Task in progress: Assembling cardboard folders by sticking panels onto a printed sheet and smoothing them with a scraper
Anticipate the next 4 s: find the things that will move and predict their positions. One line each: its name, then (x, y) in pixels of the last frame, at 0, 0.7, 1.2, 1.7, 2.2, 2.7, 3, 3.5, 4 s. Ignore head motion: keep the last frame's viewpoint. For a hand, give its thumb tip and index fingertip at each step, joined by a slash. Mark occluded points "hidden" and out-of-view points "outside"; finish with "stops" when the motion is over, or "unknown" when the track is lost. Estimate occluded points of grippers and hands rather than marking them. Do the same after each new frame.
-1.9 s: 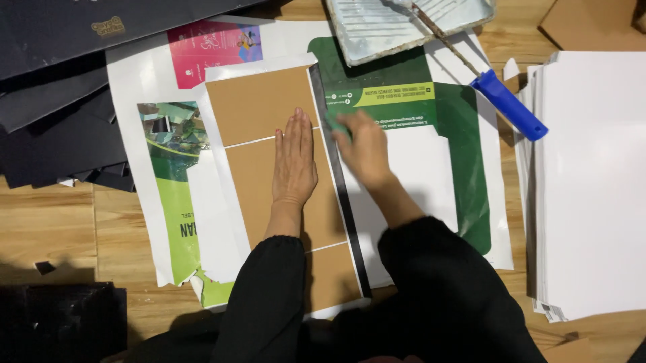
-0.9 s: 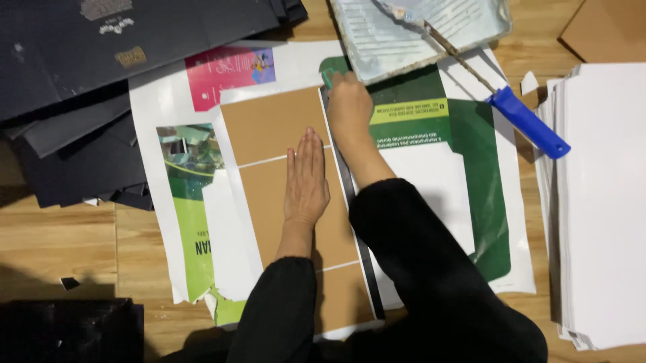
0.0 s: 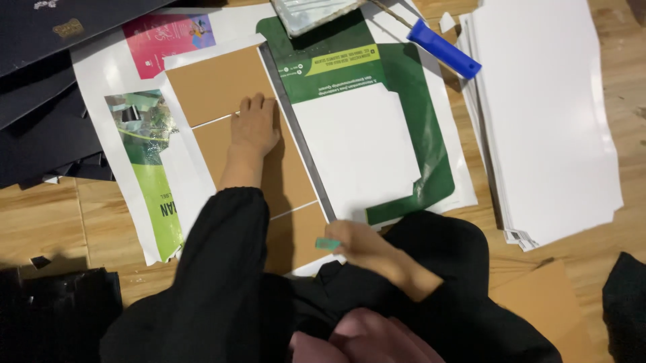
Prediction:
black-edged folder with brown cardboard panels: (254, 163) (250, 174) (297, 145) (263, 152) (267, 145) (264, 142) (264, 142) (261, 143) (259, 145)
small green scraper: (329, 244) (400, 173) (406, 175) (406, 175) (406, 175) (406, 175) (406, 175) (354, 159) (351, 203)
left hand: (277, 135)/(280, 101) (312, 193)/(319, 193) (210, 164)/(138, 194) (200, 118)/(163, 105) (287, 161)/(326, 119) (296, 143)/(315, 134) (283, 180)/(321, 146) (280, 179)/(317, 146) (282, 173)/(316, 147)
right hand: (334, 249)/(331, 234) (417, 177)/(450, 145) (426, 176)/(417, 150) (346, 199)/(349, 173) (335, 189)/(344, 161) (345, 200)/(338, 168) (345, 200)/(342, 172) (357, 169)/(357, 156) (354, 212)/(355, 201)

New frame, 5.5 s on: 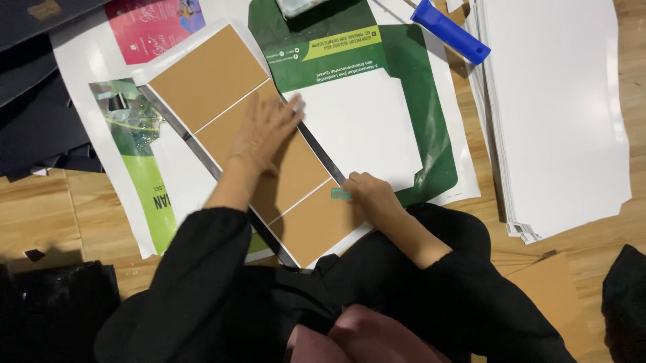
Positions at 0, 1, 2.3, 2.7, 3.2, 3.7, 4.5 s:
black-edged folder with brown cardboard panels: (264, 153) (263, 154) (263, 158) (260, 158) (262, 159) (264, 161) (266, 167)
small green scraper: (343, 194) (303, 115) (281, 111) (251, 59) (243, 57) (248, 52) (387, 160)
left hand: (272, 180)/(301, 115) (257, 170)/(273, 104) (257, 162)/(260, 80) (257, 161)/(260, 83) (259, 160)/(259, 79) (256, 160)/(259, 90) (228, 183)/(194, 179)
right hand: (352, 201)/(350, 195) (305, 127)/(305, 114) (289, 120)/(287, 110) (259, 71)/(260, 59) (252, 67)/(254, 56) (257, 61)/(256, 49) (381, 173)/(389, 151)

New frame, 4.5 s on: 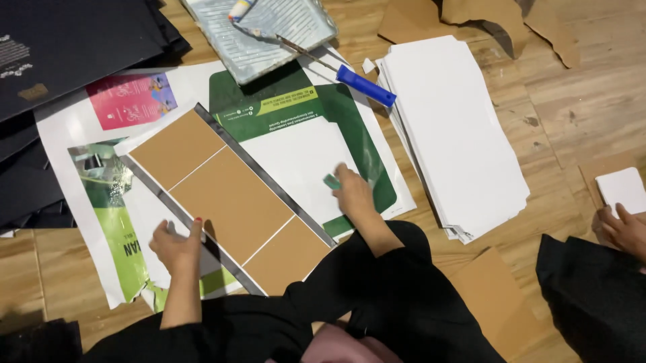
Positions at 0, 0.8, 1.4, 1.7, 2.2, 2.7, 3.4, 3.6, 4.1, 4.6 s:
black-edged folder with brown cardboard panels: (232, 204) (229, 197) (212, 226) (217, 233) (214, 233) (216, 232) (212, 235) stops
small green scraper: (334, 184) (351, 196) (351, 196) (351, 196) (351, 196) (351, 196) (343, 190) (321, 182) (322, 232) (282, 154)
left hand: (198, 221)/(165, 221) (217, 204)/(203, 206) (232, 247)/(228, 257) (257, 258)/(265, 259) (229, 209)/(199, 190) (282, 206)/(297, 160) (282, 195)/(302, 176) (275, 202)/(297, 180) stops
right hand: (332, 195)/(335, 176) (302, 230)/(314, 218) (316, 193)/(319, 186) (312, 212)/(322, 188) (310, 213)/(320, 190) (310, 212)/(315, 188) (347, 200)/(344, 187) (324, 196)/(323, 180) (326, 238)/(322, 226) (292, 163)/(289, 153)

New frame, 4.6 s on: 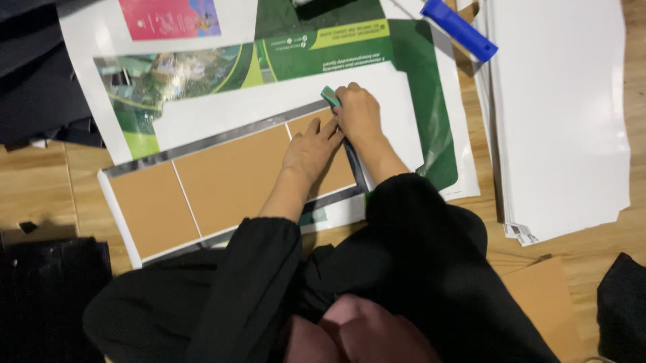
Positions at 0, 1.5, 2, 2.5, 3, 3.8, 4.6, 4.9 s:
black-edged folder with brown cardboard panels: (240, 175) (241, 180) (247, 181) (281, 171) (217, 137) (259, 162) (247, 169) (244, 169)
small green scraper: (332, 98) (367, 187) (419, 158) (416, 153) stops
left hand: (317, 149)/(342, 133) (328, 202)/(304, 144) (355, 175)/(368, 164) (250, 94)/(274, 97) (2, 123)/(9, 132) (150, 167)/(127, 159) (318, 186)/(349, 118) (319, 169)/(358, 131)
right hand: (341, 112)/(341, 98) (376, 191)/(364, 178) (411, 161)/(440, 136) (418, 135)/(426, 122) (402, 162)/(387, 143) (371, 165)/(384, 144) (356, 163)/(361, 134) (349, 174)/(354, 149)

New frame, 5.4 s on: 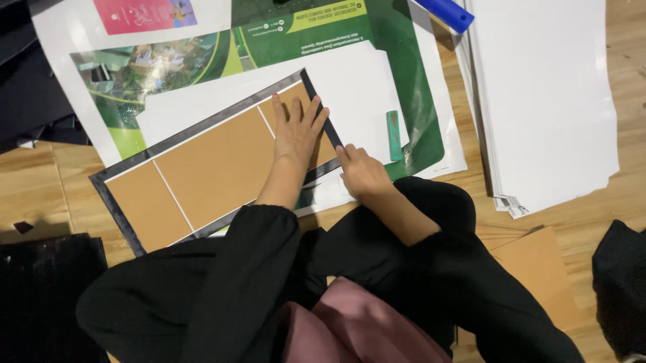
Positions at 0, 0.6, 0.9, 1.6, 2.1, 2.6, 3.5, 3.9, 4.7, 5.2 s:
black-edged folder with brown cardboard panels: (224, 167) (223, 167) (222, 166) (223, 167) (219, 168) (223, 168) (230, 170) (239, 125) (249, 113) (240, 119)
small green scraper: (394, 136) (394, 136) (386, 123) (346, 166) (301, 82) (309, 98) (387, 141) (387, 143) (387, 147) (335, 127)
left hand: (293, 162)/(325, 111) (297, 170)/(321, 113) (301, 171)/(316, 113) (301, 170)/(312, 114) (300, 168)/(311, 112) (304, 171)/(302, 120) (220, 172)/(193, 127) (222, 107)/(236, 97) (297, 179)/(285, 137) (299, 200)/(274, 145)
right hand: (345, 177)/(340, 155) (363, 158)/(370, 154) (382, 134)/(391, 116) (354, 172)/(349, 162) (314, 89)/(304, 72) (321, 109)/(313, 97) (379, 144)/(403, 106) (371, 128)/(399, 87) (341, 166)/(351, 148) (343, 145)/(342, 113)

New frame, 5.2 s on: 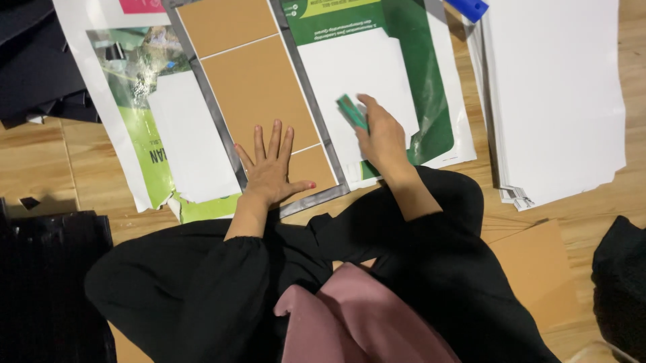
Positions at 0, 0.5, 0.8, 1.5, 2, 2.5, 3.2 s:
black-edged folder with brown cardboard panels: (258, 103) (259, 105) (257, 106) (257, 104) (260, 118) (260, 112) (263, 111)
small green scraper: (353, 114) (322, 157) (337, 157) (356, 134) (322, 146) (290, 47) outside
left hand: (313, 186)/(291, 131) (315, 194)/(290, 132) (319, 206)/(290, 134) (315, 204)/(290, 126) (310, 174)/(284, 131) (304, 155)/(287, 125) (306, 151)/(288, 124)
right hand: (360, 132)/(360, 100) (338, 168)/(324, 154) (342, 171)/(339, 146) (359, 149)/(360, 127) (335, 158)/(329, 146) (304, 59)/(299, 47) (295, 18)/(287, 3)

